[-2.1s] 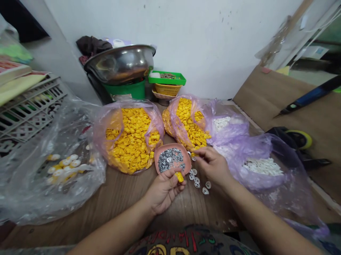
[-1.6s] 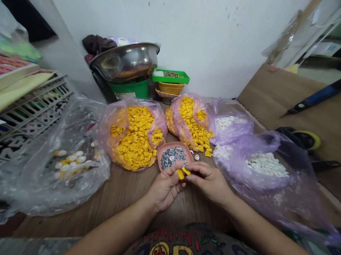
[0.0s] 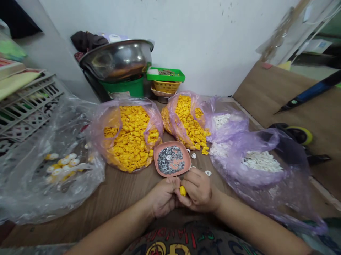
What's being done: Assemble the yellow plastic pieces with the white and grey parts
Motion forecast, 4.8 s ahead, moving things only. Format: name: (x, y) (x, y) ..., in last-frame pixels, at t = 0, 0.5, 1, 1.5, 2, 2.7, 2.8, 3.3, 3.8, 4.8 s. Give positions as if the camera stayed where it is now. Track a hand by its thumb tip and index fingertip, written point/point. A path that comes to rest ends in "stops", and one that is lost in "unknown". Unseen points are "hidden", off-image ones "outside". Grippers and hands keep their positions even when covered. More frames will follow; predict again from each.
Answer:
yellow plastic shell: (183, 191) (182, 180) (184, 180) (188, 181) (184, 178) (181, 174) (181, 174) (183, 175) (184, 181) (193, 185)
white plastic cap: hidden hidden hidden hidden (191, 181) (186, 172) (186, 173) (188, 175) (192, 178) (199, 184)
left hand: (185, 178)/(185, 185) (185, 179)/(182, 175) (190, 183)/(185, 175) (192, 187)/(187, 178) (185, 181)/(186, 175) (185, 178)/(180, 172) (184, 177)/(180, 172) (186, 178)/(182, 173) (190, 182)/(186, 178) (197, 191)/(192, 177)
right hand: (178, 187)/(180, 190) (213, 169)/(208, 162) (211, 162)/(205, 164) (202, 169)/(195, 168) (188, 174)/(187, 170) (187, 176)/(189, 171) (186, 178)/(189, 170) (187, 179)/(191, 176) (190, 183)/(189, 184) (208, 176)/(201, 173)

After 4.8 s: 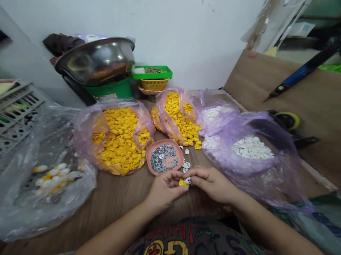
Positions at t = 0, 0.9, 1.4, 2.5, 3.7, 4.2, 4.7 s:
white plastic cap: (188, 181) (180, 186) (178, 185) hidden hidden hidden hidden
left hand: (188, 189)/(182, 175) (183, 190)/(175, 177) (176, 184)/(178, 181) (117, 165)/(119, 160) (170, 179)/(168, 177) (171, 176)/(174, 174) (170, 177)/(173, 176)
right hand: (196, 172)/(190, 171) (181, 190)/(176, 185) (175, 190)/(169, 181) (167, 167)/(169, 169) (170, 173)/(169, 178) (173, 171)/(170, 176) (172, 173)/(166, 177)

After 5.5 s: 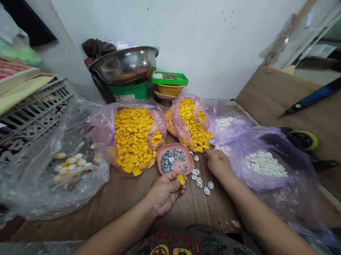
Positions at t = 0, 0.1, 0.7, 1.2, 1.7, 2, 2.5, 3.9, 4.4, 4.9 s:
yellow plastic shell: (181, 179) (181, 179) (180, 177) (179, 177) (178, 177) (178, 179) (182, 179) (187, 189) (176, 164) (173, 171)
yellow plastic cover: hidden (203, 155) (187, 179) (184, 172) (180, 177) (180, 179) (185, 175) hidden hidden hidden
left hand: (184, 181)/(182, 175) (184, 180)/(182, 175) (181, 178)/(179, 171) (181, 178)/(178, 170) (183, 181)/(176, 173) (184, 183)/(177, 172) (185, 181)/(183, 171) (189, 186)/(192, 184) (179, 168)/(180, 162) (178, 169)/(175, 164)
right hand: (208, 155)/(202, 153) (205, 156)/(200, 154) (186, 182)/(180, 172) (186, 176)/(183, 171) (184, 179)/(177, 177) (183, 182)/(176, 180) (189, 178)/(181, 172) (190, 176)/(188, 183) (196, 166)/(191, 165) (182, 165)/(180, 166)

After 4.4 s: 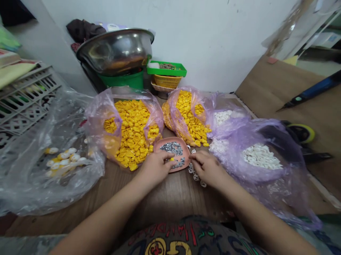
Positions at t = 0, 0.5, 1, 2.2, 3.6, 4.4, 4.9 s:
yellow plastic shell: (173, 159) (169, 166) (169, 170) (169, 170) (167, 169) (169, 179) (171, 170)
yellow plastic cover: hidden hidden hidden (183, 162) (170, 167) hidden hidden
left hand: (176, 163)/(177, 157) (174, 164)/(172, 159) (173, 167)/(172, 163) (171, 168)/(170, 165) (170, 170)/(166, 166) (175, 183)/(167, 175) (178, 174)/(174, 166)
right hand: (193, 160)/(187, 159) (179, 160)/(177, 160) (173, 162)/(174, 161) (176, 155)/(176, 154) (174, 171)/(169, 166) (171, 181)/(168, 179) (193, 156)/(186, 156)

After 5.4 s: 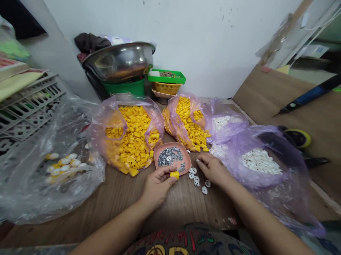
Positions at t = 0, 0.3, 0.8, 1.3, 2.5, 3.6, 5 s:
yellow plastic shell: (174, 175) (179, 175) (178, 176) (179, 180) (182, 185) (178, 184) hidden
white plastic cap: (198, 161) (184, 180) (182, 177) (181, 183) (184, 188) (183, 184) hidden
left hand: (179, 178)/(175, 170) (182, 179)/(178, 171) (181, 179)/(177, 173) (184, 186)/(178, 178) (185, 189)/(182, 188) (185, 189)/(175, 183) (132, 160)/(131, 160)
right hand: (198, 161)/(194, 163) (186, 181)/(183, 181) (184, 178)/(177, 172) (189, 176)/(185, 177) (184, 182)/(179, 177) (179, 197)/(177, 180) (172, 166)/(172, 166)

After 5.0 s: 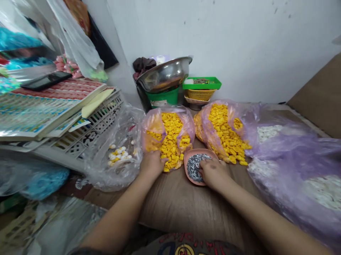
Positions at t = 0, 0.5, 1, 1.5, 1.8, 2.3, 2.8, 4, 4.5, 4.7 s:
yellow plastic shell: hidden (198, 175) (203, 178) (208, 181) (209, 183) (206, 179) (205, 178) stops
yellow plastic cover: hidden hidden hidden hidden hidden hidden (233, 164) (211, 174) (206, 175) (206, 175)
left hand: (165, 156)/(164, 156) (201, 175)/(198, 171) (215, 175)/(212, 172) (209, 174)/(208, 175) (210, 175)/(209, 175) (207, 174)/(207, 169) (207, 175)/(204, 171) (205, 174)/(205, 170) (206, 177)/(204, 170) (207, 178)/(203, 170)
right hand: (201, 169)/(201, 169) (204, 173)/(199, 173) (212, 175)/(210, 173) (215, 176)/(208, 175) (215, 177)/(206, 173) (237, 156)/(229, 152) (237, 165)/(232, 166) (211, 177)/(205, 170) (210, 180)/(203, 172) (211, 179)/(202, 173)

